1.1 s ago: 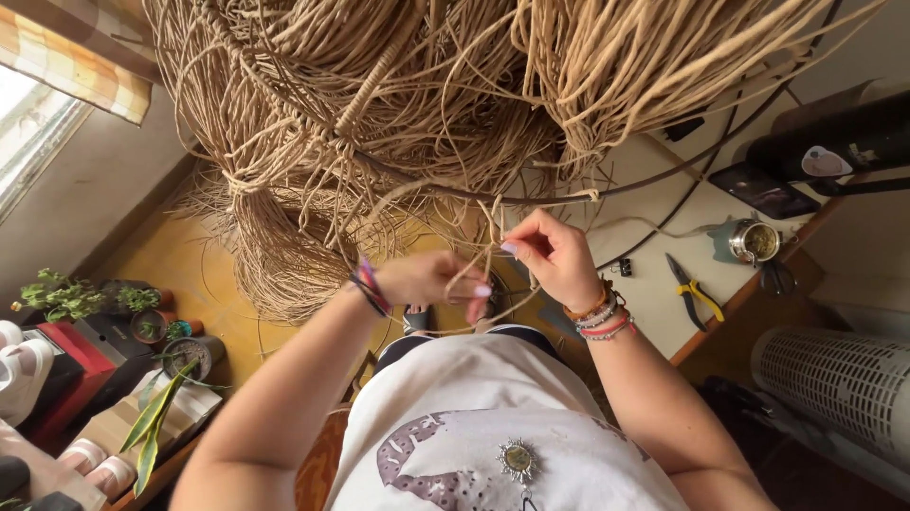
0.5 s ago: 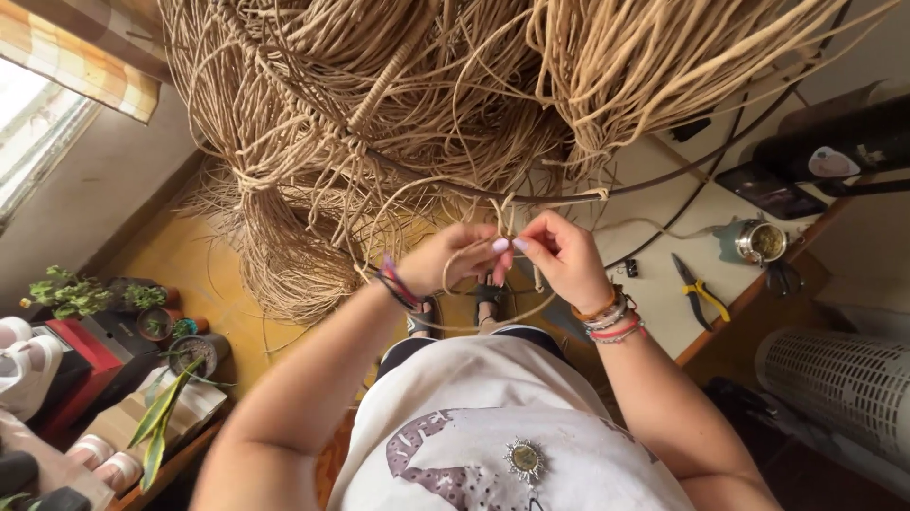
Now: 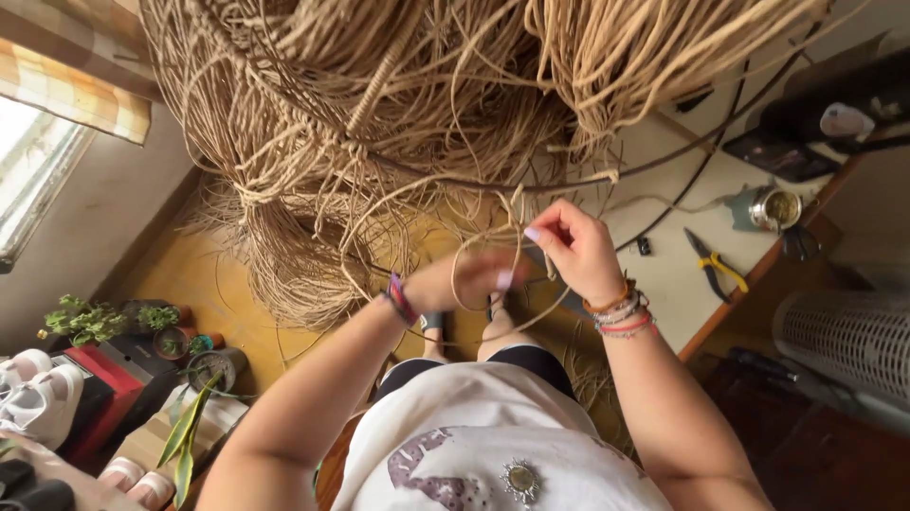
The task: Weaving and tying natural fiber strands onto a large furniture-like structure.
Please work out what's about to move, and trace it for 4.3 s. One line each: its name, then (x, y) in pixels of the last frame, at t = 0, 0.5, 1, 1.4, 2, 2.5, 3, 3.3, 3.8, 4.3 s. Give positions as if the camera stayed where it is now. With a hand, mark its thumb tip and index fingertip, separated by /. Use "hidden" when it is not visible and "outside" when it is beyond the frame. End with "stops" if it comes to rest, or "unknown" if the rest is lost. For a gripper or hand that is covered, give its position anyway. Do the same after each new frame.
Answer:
long tan fiber strand: (491, 238) (491, 238) (486, 256) (496, 245) (491, 251) (497, 236) (490, 252) (488, 249) (491, 240) (490, 269)
left hand: (512, 279)/(508, 287) (505, 249)/(497, 274) (488, 292)/(476, 295) (495, 272)/(489, 276) (478, 271)/(462, 286) (498, 268)/(494, 280) (485, 281)/(471, 281) (484, 274)/(476, 285) (491, 272)/(485, 281) (477, 290)/(464, 302)
right hand: (532, 230)/(534, 231) (519, 232)/(520, 235) (524, 232)/(526, 235) (526, 233)/(529, 236) (527, 237)/(529, 241) (524, 241)/(527, 244) (518, 241)/(521, 245) stops

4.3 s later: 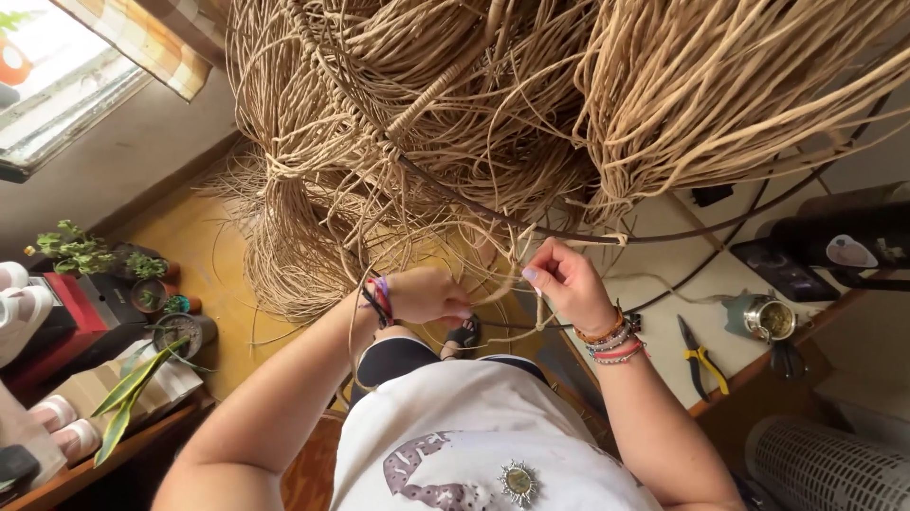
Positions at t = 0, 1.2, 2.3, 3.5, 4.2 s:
long tan fiber strand: (495, 291) (503, 225) (500, 240) (513, 249) (488, 262)
left hand: (478, 308)/(462, 318) (465, 129)/(465, 168) (467, 233)/(502, 239) (502, 234)/(512, 263) (430, 247)/(416, 254)
right hand: (525, 271)/(528, 277) (519, 268)/(504, 290) (519, 262)/(481, 264) (519, 259)/(525, 224) (559, 251)/(572, 222)

